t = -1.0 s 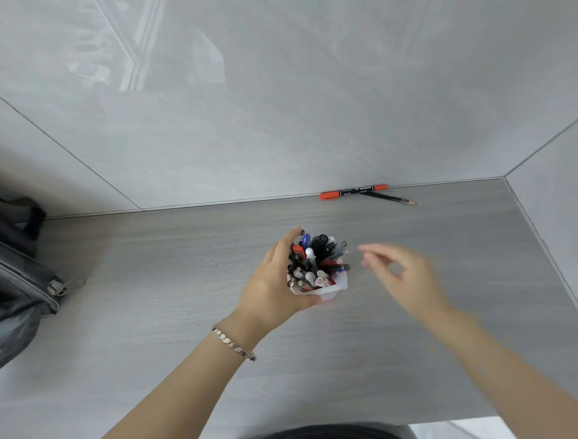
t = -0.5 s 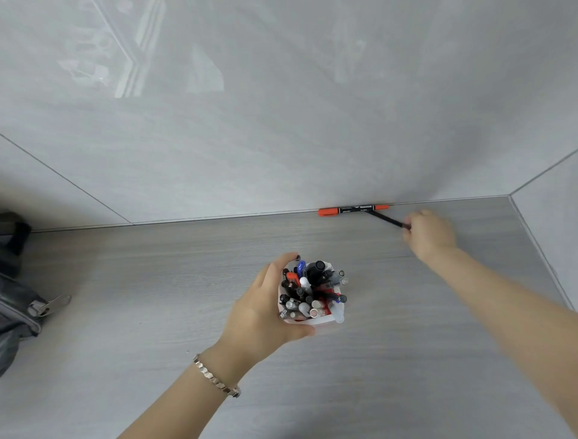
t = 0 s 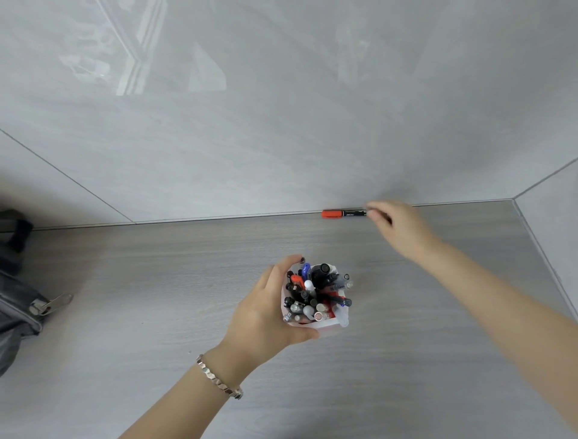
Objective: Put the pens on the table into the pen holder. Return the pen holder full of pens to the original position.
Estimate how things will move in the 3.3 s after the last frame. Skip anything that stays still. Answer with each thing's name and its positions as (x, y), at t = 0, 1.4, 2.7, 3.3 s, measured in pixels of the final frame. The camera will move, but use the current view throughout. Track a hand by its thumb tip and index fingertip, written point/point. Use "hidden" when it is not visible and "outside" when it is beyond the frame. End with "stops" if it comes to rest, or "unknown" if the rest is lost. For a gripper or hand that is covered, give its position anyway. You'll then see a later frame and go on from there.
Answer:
white pen holder with pink base, full of pens: (317, 298) (328, 317) (318, 305) (250, 239)
black marker with red caps: (356, 213) (346, 285) (338, 294) (262, 223)
left hand: (320, 337)/(309, 264) (334, 282)/(343, 270) (325, 336)/(306, 259) (250, 257)/(241, 193)
right hand: (371, 210)/(362, 206) (347, 285)/(345, 270) (346, 327)/(340, 312) (366, 283)/(356, 276)

